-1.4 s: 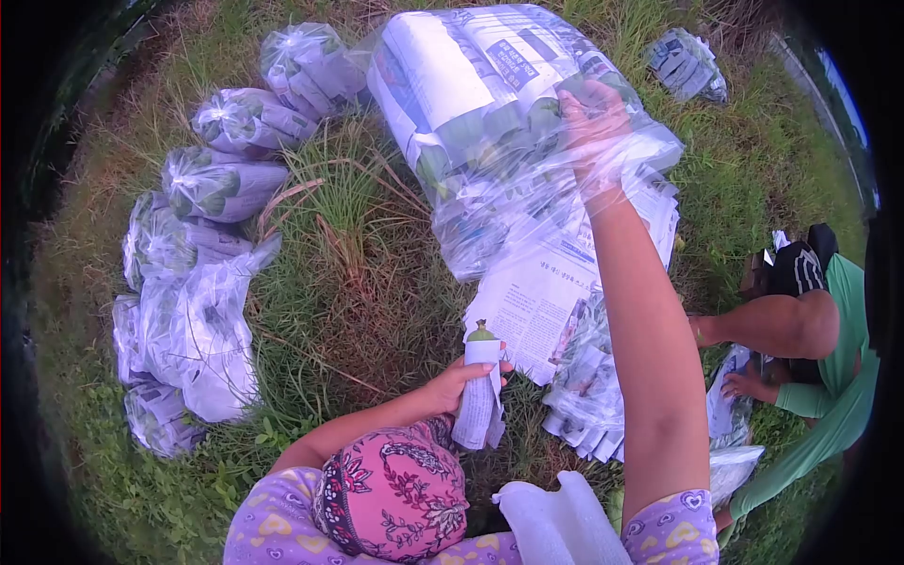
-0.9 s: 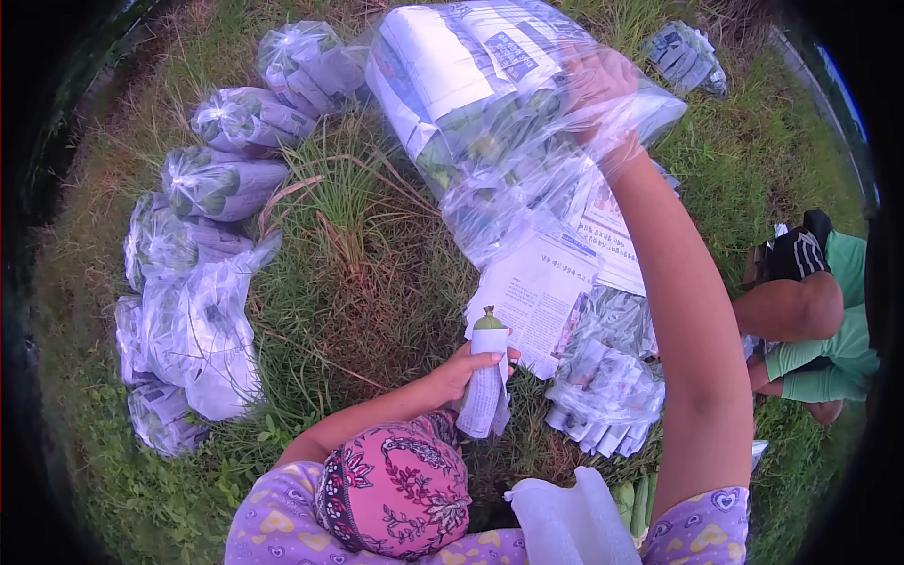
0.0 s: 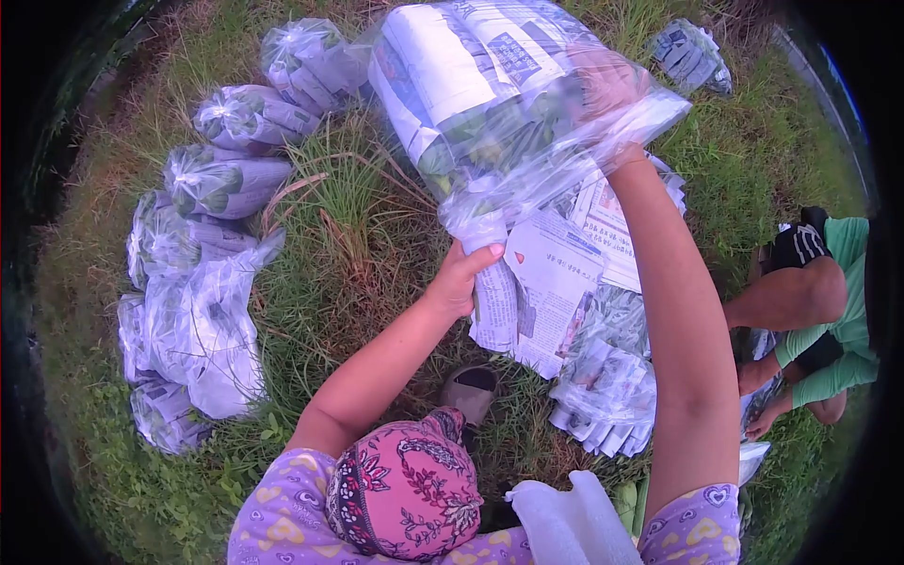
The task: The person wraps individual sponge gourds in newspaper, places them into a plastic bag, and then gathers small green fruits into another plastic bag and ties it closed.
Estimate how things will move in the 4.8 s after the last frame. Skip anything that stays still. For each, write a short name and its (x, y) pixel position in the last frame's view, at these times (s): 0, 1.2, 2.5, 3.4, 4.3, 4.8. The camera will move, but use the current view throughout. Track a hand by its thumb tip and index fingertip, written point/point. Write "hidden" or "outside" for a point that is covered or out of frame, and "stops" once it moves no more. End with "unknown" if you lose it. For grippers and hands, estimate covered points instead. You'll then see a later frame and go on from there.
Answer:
clear plastic bag of wrapped gourds: (511, 113) (509, 109) (528, 177) stops
sponge gourd loosely wrapped in newspaper: (489, 275) (484, 266) (453, 360) (463, 354) (464, 354) (471, 353)
sponge gourd in a printed newspaper sleeve: hidden (442, 76) (633, 359) (672, 384) (679, 504) (680, 499)
left hand: (499, 243)/(506, 217) (481, 222)/(485, 192) (456, 325)/(458, 300) (471, 319)/(475, 296) stops
right hand: (569, 90)/(564, 50) (468, 144)/(468, 83) (635, 414)/(639, 396) (662, 428)/(664, 414) (659, 521)/(659, 518) (659, 505)/(672, 518)

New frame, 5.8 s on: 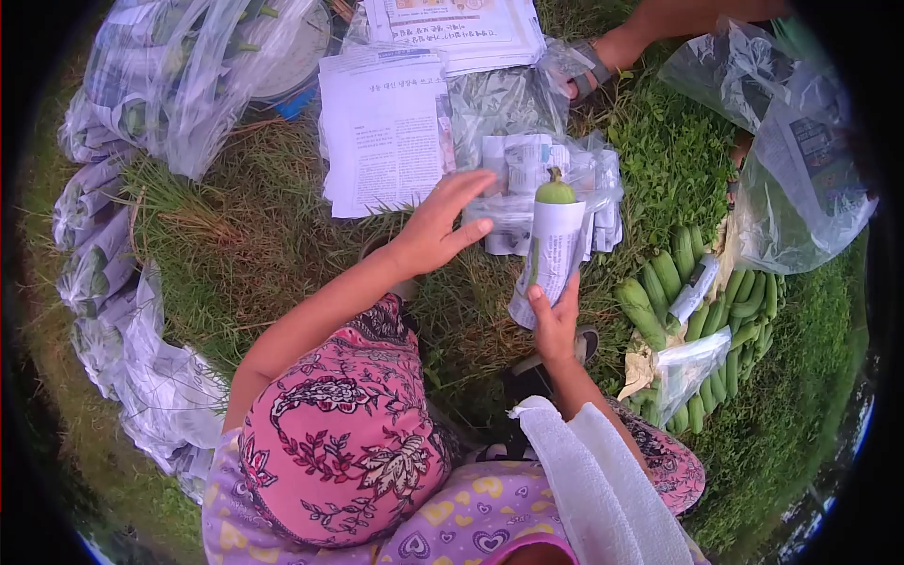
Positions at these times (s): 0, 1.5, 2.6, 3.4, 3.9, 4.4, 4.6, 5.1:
clear plastic bag of wrapped gourds: (177, 71) (177, 71) outside outside outside (552, 562) outside (479, 492)
sponge gourd loosely wrapped in newspaper: (551, 251) (576, 208) hidden hidden hidden hidden hidden hidden
left hand: (489, 230)/(495, 181) (346, 67)/outside unknown
right hand: (532, 288)/(560, 251) (577, 252)/(594, 235) outside/(357, 6) (826, 475)/(768, 539) (747, 474)/(713, 504) (668, 406)/(643, 436) (612, 413)/(593, 446) (555, 359)/(551, 388)

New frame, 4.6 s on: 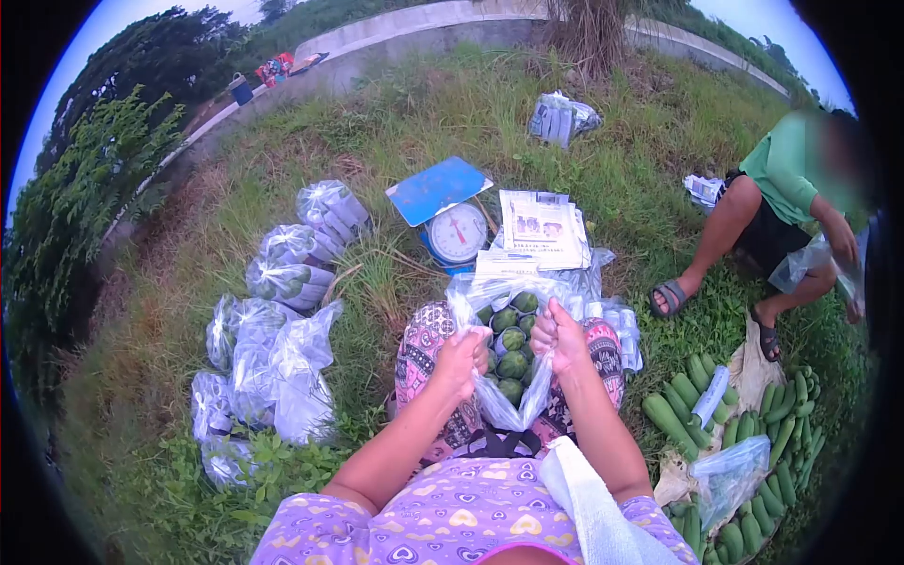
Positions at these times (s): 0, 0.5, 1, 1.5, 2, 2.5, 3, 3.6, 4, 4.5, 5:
clear plastic bag of wrapped gourds: (508, 350) (500, 340) (500, 336) (495, 337) (494, 341) stops
left hand: (483, 328)/(487, 332) (476, 333)/(479, 336) (481, 336)/(482, 341) (432, 339)/(436, 334) (437, 325)/(432, 330) (427, 321)/(433, 327) (461, 335)/(442, 311) (487, 307)/(488, 308) (516, 325)/(513, 312) (491, 313)/(498, 322) (500, 328)/(497, 332)
right hand: (557, 297)/(554, 316) (548, 320)/(548, 335) (576, 321)/(573, 316) (605, 336)/(598, 327) (598, 324)/(593, 319) (599, 333)/(598, 326) (574, 324)/(586, 308) (505, 317)/(509, 309) (512, 320)/(510, 317) (515, 329)/(518, 318) (535, 306)/(529, 317)

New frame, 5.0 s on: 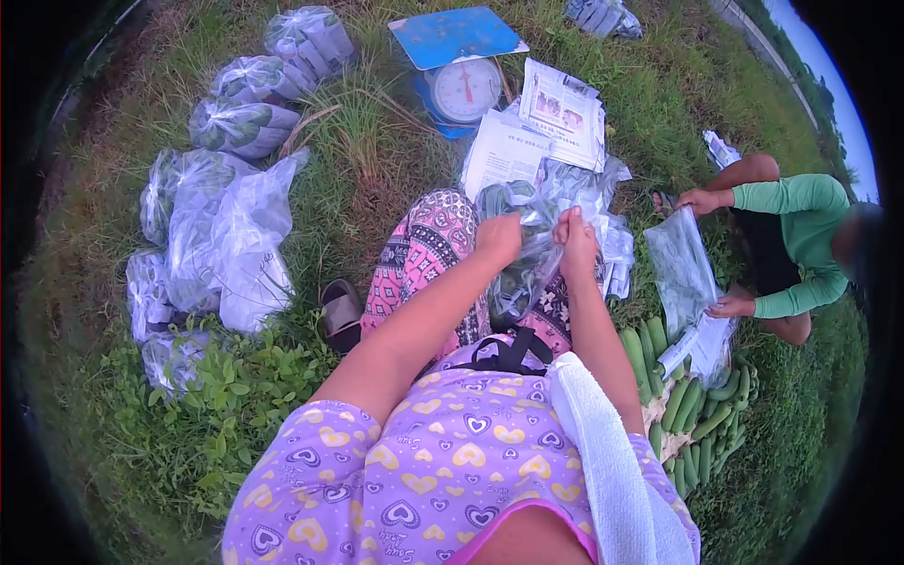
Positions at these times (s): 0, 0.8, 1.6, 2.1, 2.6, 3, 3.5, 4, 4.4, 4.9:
left hand: (516, 223)/(510, 225) (543, 225)/(537, 220) (520, 202)/(523, 207) (530, 209)/(532, 223) (531, 224)/(524, 215) (531, 215)/(524, 214) (525, 233)/(516, 235) (522, 263)/(507, 265) (549, 229)/(536, 246) (544, 252)/(526, 269)
right hand: (568, 212)/(555, 220) (531, 227)/(536, 225) (531, 219)/(537, 203) (531, 233)/(530, 225) (528, 231)/(532, 227) (530, 198)/(521, 215) (540, 206)/(548, 210) (539, 188)/(546, 196) (574, 179)/(568, 191) (556, 171)/(554, 180)

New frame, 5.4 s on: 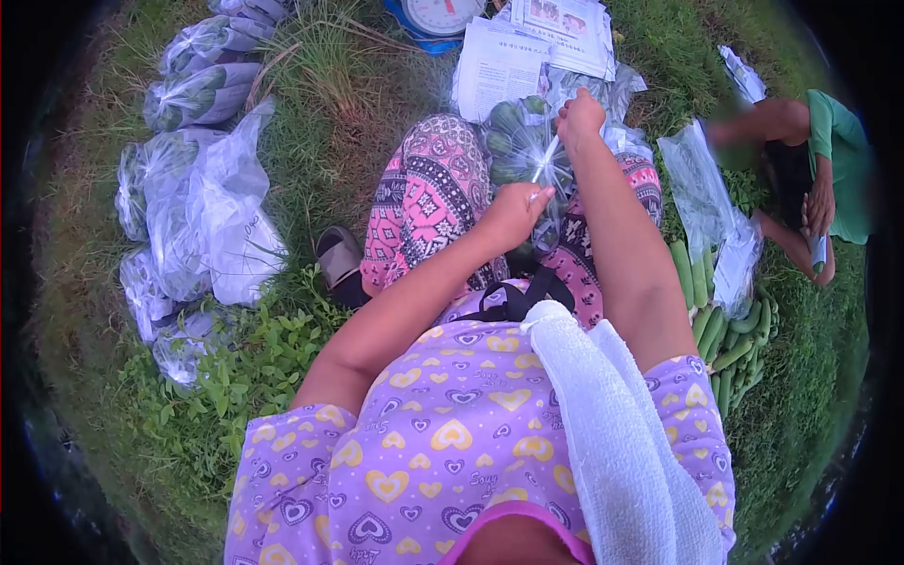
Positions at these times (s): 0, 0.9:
left hand: (552, 191)/(534, 211) (487, 106)/(491, 124)
right hand: (580, 86)/(573, 92) (543, 162)/(561, 167)

